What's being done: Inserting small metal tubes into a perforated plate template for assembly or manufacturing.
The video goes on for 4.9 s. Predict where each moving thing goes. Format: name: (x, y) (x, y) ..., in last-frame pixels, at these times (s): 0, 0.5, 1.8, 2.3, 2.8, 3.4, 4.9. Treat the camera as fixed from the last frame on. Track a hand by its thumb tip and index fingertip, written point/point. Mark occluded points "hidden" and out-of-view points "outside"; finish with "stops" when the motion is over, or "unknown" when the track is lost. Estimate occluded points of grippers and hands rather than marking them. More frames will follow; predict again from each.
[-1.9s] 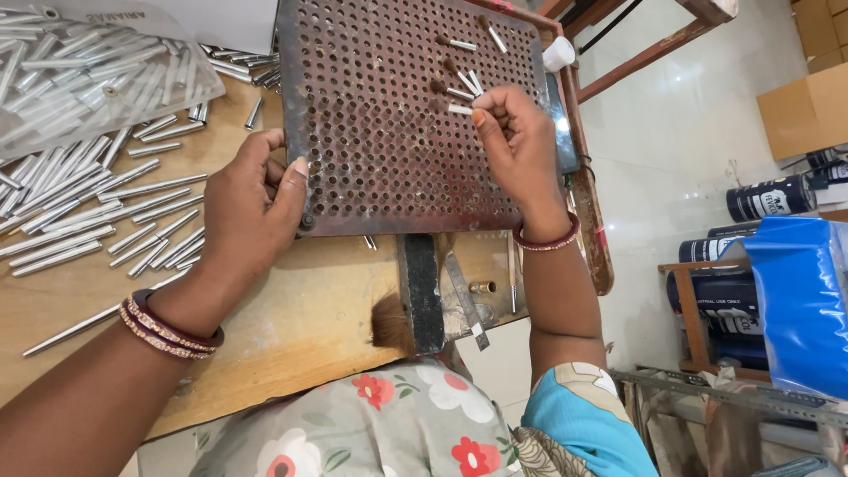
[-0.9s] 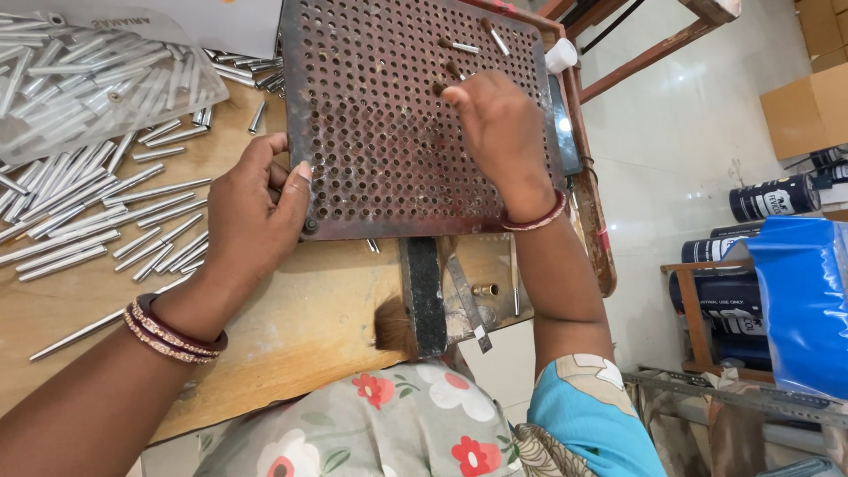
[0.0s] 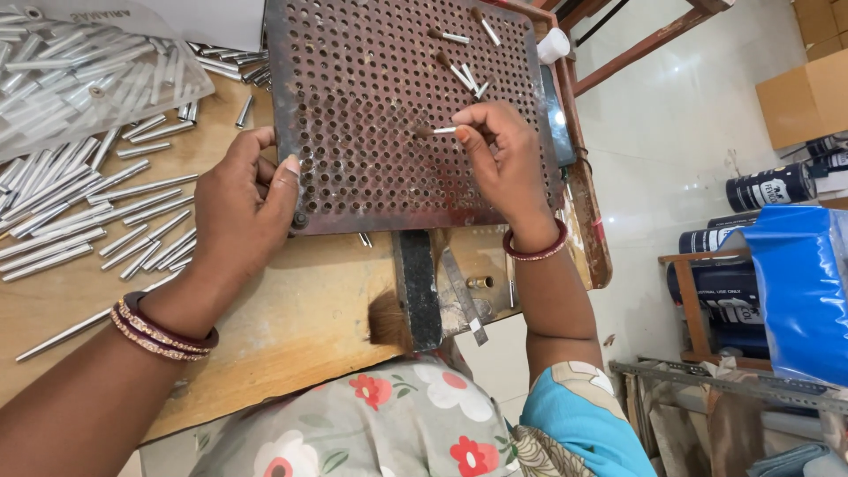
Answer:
small metal tube with bristles: (461, 77) (461, 77) (453, 112) hidden hidden hidden hidden
small metal tube with bristles: (454, 37) (454, 37) (454, 37) (454, 37) (460, 26) (463, 108) hidden
small metal tube with bristles: (469, 77) (469, 77) (469, 77) (469, 77) (469, 77) (469, 77) (478, 111)
right hand: (455, 127)/(461, 122) (416, 122)/(452, 125) (468, 101)/(474, 99) (414, 87)/(458, 98) (467, 37)/(477, 35) (477, 94)/(480, 103) (491, 111)/(490, 102)

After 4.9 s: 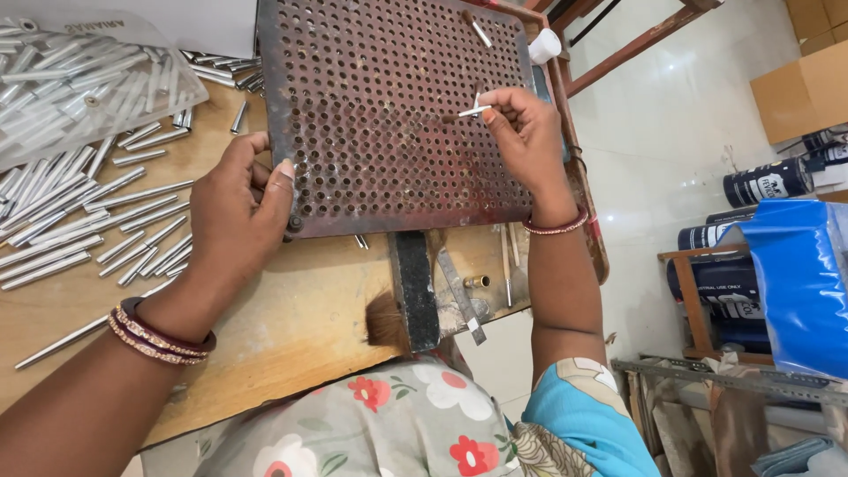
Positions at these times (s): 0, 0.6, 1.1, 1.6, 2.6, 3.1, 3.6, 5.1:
small metal tube with bristles: (477, 99) (478, 100) (478, 101) (472, 120) hidden hidden hidden hidden
small metal tube with bristles: (481, 33) (481, 33) (481, 33) (481, 33) (477, 37) (445, 127) hidden hidden
left hand: (289, 168)/(277, 143) (288, 167)/(277, 140) (288, 167)/(276, 143) (287, 168)/(276, 143) (288, 167)/(276, 143) (285, 170)/(274, 143) (286, 170)/(275, 144) outside
right hand: (485, 111)/(484, 103) (450, 90)/(470, 105) (485, 111)/(494, 109) (484, 111)/(489, 116) (490, 45)/(494, 47) (460, 120)/(461, 116) (419, 114)/(441, 116) unknown

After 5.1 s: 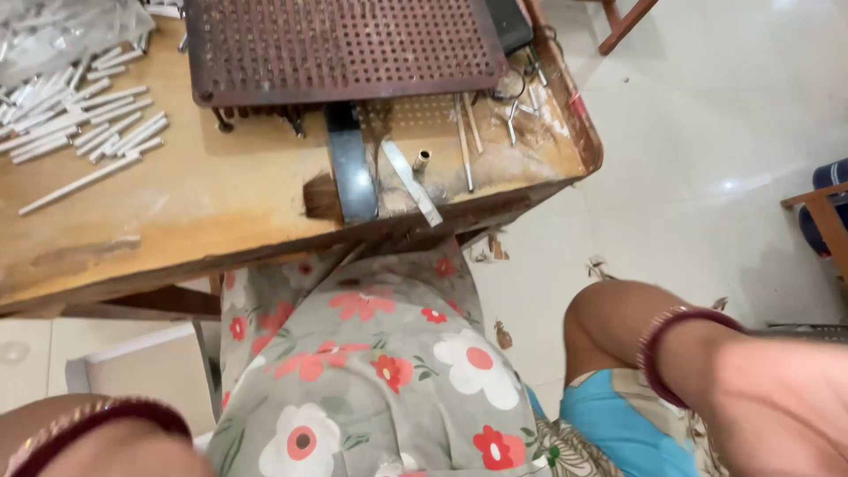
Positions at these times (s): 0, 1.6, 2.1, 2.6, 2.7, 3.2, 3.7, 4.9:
left hand: (259, 272)/(228, 248) (186, 440)/(174, 434) (178, 433)/(168, 426) outside outside (198, 224)/(178, 203) (154, 109)/(138, 88) (270, 77)/(268, 63)

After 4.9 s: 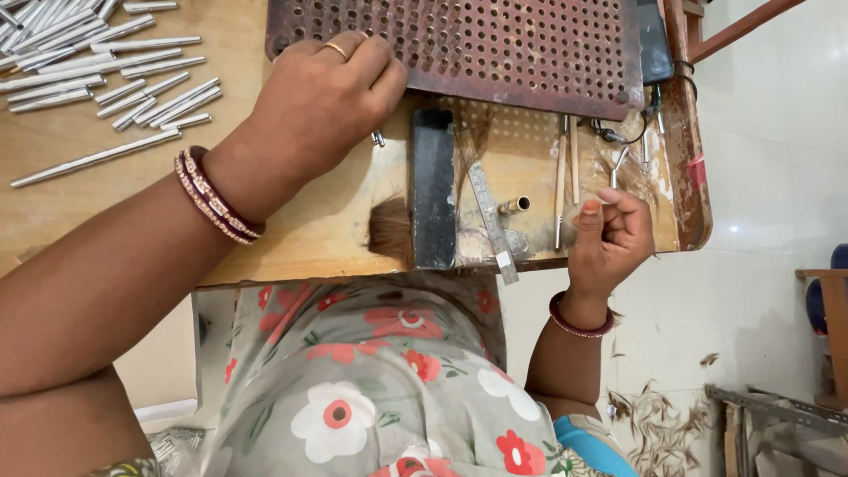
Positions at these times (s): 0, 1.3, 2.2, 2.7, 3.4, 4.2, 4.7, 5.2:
small tuft of brown bristles: hidden hidden hidden hidden hidden (409, 286) (420, 303) (455, 342)
left hand: (372, 89)/(376, 76) (225, 188)/(230, 179) (414, 298)/(422, 283) (404, 299)/(407, 292) (439, 327)/(418, 250) (387, 290)/(375, 239) (401, 306)/(396, 300) (452, 357)/(438, 358)
right hand: (593, 201)/(605, 196) (613, 223)/(617, 223) (427, 329)/(438, 296) (432, 315)/(437, 314) (456, 317)/(471, 295) (413, 283)/(423, 282) (437, 293)/(446, 289) (456, 354)/(473, 331)

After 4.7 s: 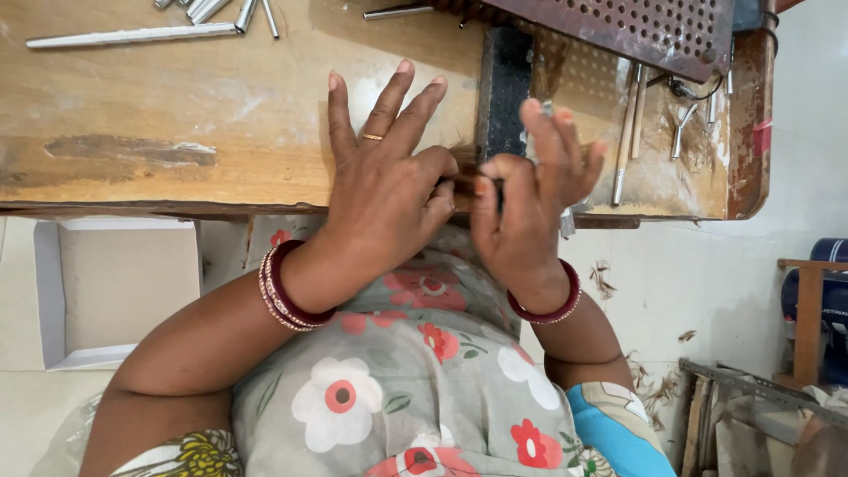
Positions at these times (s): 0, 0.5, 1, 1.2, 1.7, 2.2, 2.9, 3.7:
short brass cylinder: (590, 153) (590, 153) (590, 153) (590, 153) (590, 153) (590, 153) (588, 179) (590, 162)
small tuft of brown bristles: (465, 186) (512, 212) (634, 188) (624, 187) (601, 186) hidden hidden hidden
left hand: (445, 188)/(441, 180) (516, 218)/(496, 223) (583, 178)/(605, 106) (580, 191)/(638, 118) (556, 197)/(626, 129) (580, 162)/(597, 87) (449, 126)/(434, 104) (454, 122)/(442, 103)
right hand: (485, 175)/(491, 176) (509, 229)/(525, 209) (653, 187)/(644, 180) (616, 175)/(607, 173) (595, 187)/(599, 179) (557, 213)/(635, 149) (551, 176)/(582, 167) (554, 169)/(581, 165)

